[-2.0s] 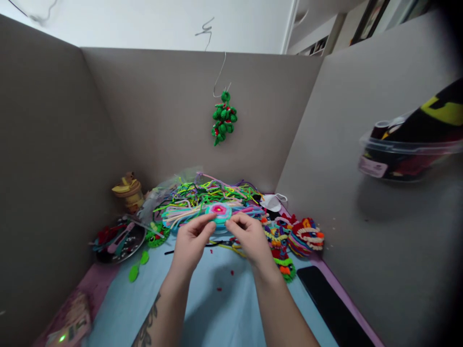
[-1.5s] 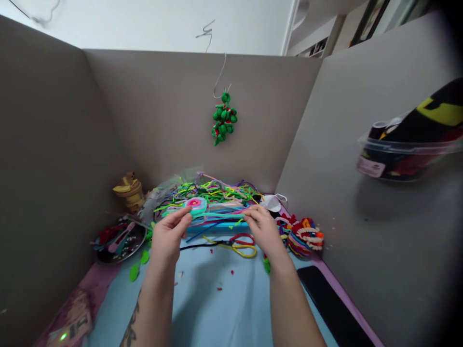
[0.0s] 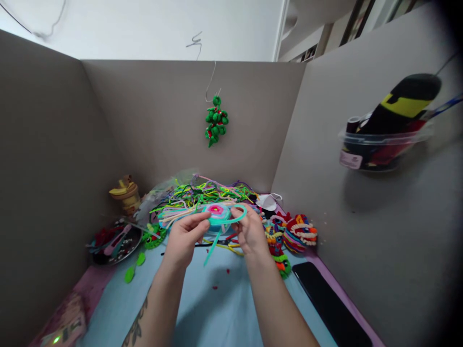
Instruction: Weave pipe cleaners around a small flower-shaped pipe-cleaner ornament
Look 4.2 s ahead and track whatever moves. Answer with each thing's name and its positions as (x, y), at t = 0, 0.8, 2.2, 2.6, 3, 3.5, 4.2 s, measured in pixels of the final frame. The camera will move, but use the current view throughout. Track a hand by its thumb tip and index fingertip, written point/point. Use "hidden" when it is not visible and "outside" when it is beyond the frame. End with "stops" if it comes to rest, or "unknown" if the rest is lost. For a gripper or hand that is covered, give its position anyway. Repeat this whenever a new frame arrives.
pink and teal pipe-cleaner flower ornament: (216, 212) (196, 204) (205, 203) (207, 203) (208, 205) (210, 205) (203, 203)
teal pipe cleaner: (233, 220) (208, 213) (227, 275) (234, 275) (242, 268) (244, 261) (243, 217)
left hand: (211, 222)/(211, 216) (197, 212)/(193, 205) (208, 220)/(206, 213) (212, 221)/(209, 214) (212, 222)/(210, 216) (212, 221)/(211, 216) (206, 217)/(203, 210)
right hand: (231, 209)/(234, 209) (224, 220)/(221, 212) (216, 214)/(219, 215) (220, 212)/(221, 210) (222, 212)/(222, 209) (221, 215)/(221, 215) (212, 223)/(215, 212)

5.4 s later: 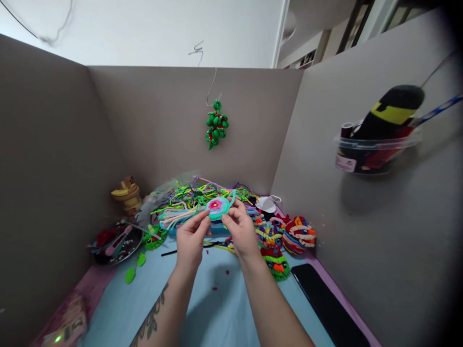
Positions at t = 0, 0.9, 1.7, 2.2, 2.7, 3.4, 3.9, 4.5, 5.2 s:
pink and teal pipe-cleaner flower ornament: (217, 206) (213, 207) (219, 213) (215, 209) (211, 210) (204, 209) (201, 210) (205, 210) (206, 210)
teal pipe cleaner: (234, 197) (234, 199) (240, 202) (238, 205) (231, 206) (220, 210) (219, 212) (228, 211) (230, 214)
left hand: (210, 218)/(209, 212) (209, 219)/(204, 214) (210, 223)/(207, 214) (216, 220)/(207, 220) (210, 217)/(201, 219) (200, 216)/(197, 209) (196, 215)/(192, 209) (202, 218)/(198, 212) (207, 220)/(202, 214)
right hand: (223, 214)/(223, 221) (227, 209)/(224, 211) (232, 209)/(235, 208) (226, 210)/(231, 210) (219, 214)/(224, 211) (227, 210)/(231, 209) (225, 219)/(223, 216) (236, 209)/(237, 207) (237, 212)/(246, 211)

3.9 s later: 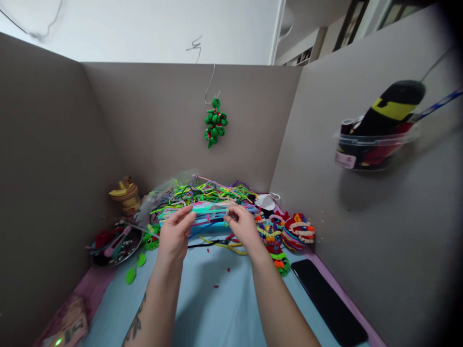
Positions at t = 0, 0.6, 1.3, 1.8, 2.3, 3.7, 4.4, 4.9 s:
teal pipe cleaner: (219, 210) (229, 209) (231, 212) (228, 213) (220, 217) (221, 225) (238, 246) (227, 230)
left hand: (197, 214)/(192, 208) (203, 216)/(199, 210) (208, 218)/(203, 212) (203, 220)/(199, 213) (199, 218)/(197, 212) (201, 217)/(197, 213) (213, 222)/(197, 215) (212, 222)/(209, 212)
right hand: (226, 217)/(224, 215) (237, 207)/(238, 205) (238, 210)/(246, 208) (231, 213)/(238, 213) (216, 223)/(213, 219) (222, 215)/(224, 214) (220, 212)/(224, 209) (220, 211)/(223, 211)

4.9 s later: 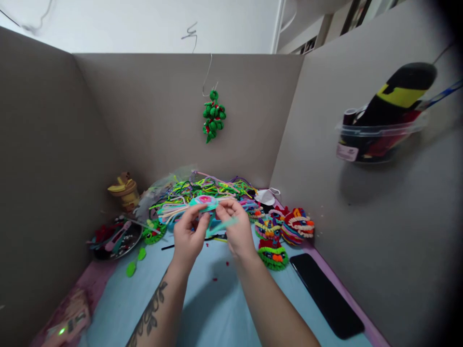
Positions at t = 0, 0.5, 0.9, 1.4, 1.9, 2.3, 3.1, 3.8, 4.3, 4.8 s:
pink and teal pipe-cleaner flower ornament: (205, 202) (209, 202) (208, 203) (210, 205) (213, 204) (214, 203) (211, 203) (213, 206) (212, 274) (205, 298)
teal pipe cleaner: (224, 225) (215, 224) (235, 233) (241, 230) (241, 245) (247, 221) (230, 195) (229, 204) (233, 266) (222, 283)
left hand: (209, 217)/(207, 207) (206, 212)/(203, 205) (212, 218)/(208, 211) (215, 223)/(216, 218) (211, 216)/(208, 210) (212, 216)/(206, 209) (211, 215)/(204, 211) (205, 218)/(202, 213) (206, 292)/(206, 274) (184, 336)/(182, 311)
right hand: (217, 206)/(220, 206) (223, 204)/(224, 204) (221, 205)/(224, 203) (223, 205)/(222, 202) (224, 205)/(225, 210) (223, 206)/(222, 211) (224, 203)/(223, 209) (221, 213)/(217, 213) (223, 285)/(219, 289) (217, 299)/(215, 301)

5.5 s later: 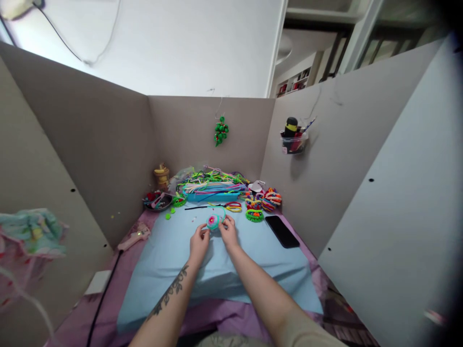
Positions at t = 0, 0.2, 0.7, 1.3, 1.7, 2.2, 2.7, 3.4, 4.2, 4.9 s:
teal pipe cleaner: (222, 214) (223, 214) (222, 215) (223, 212) (221, 212) (222, 214) (220, 218) (223, 212) (217, 219) (215, 224)

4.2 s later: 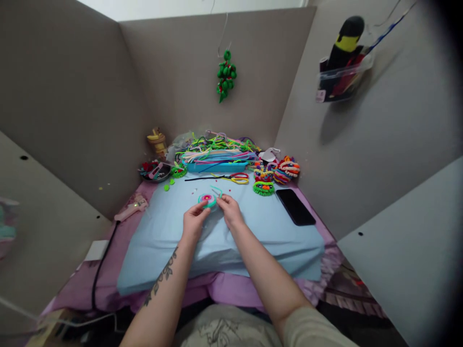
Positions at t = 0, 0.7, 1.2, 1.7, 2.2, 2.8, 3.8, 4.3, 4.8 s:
pink and teal pipe-cleaner flower ornament: (207, 200) (204, 200) (204, 201) (201, 199) (205, 201) (205, 200) (196, 201) (191, 200) (201, 197)
teal pipe cleaner: (216, 192) (213, 197) (215, 199) (213, 199) (214, 197) (215, 197) (203, 205) (197, 216) (202, 221)
left hand: (211, 208)/(207, 201) (203, 207)/(201, 202) (202, 207)/(199, 201) (202, 205)/(198, 199) (205, 206)/(200, 198) (204, 207)/(199, 198) (202, 206)/(192, 200) (198, 205)/(186, 202) (199, 205)/(193, 201)
right hand: (217, 197)/(220, 205) (219, 200)/(214, 197) (219, 198)/(215, 196) (216, 199)/(214, 196) (218, 195)/(219, 193) (214, 199)/(218, 198) (205, 215)/(197, 216) (204, 219)/(196, 216) (210, 204)/(207, 203)

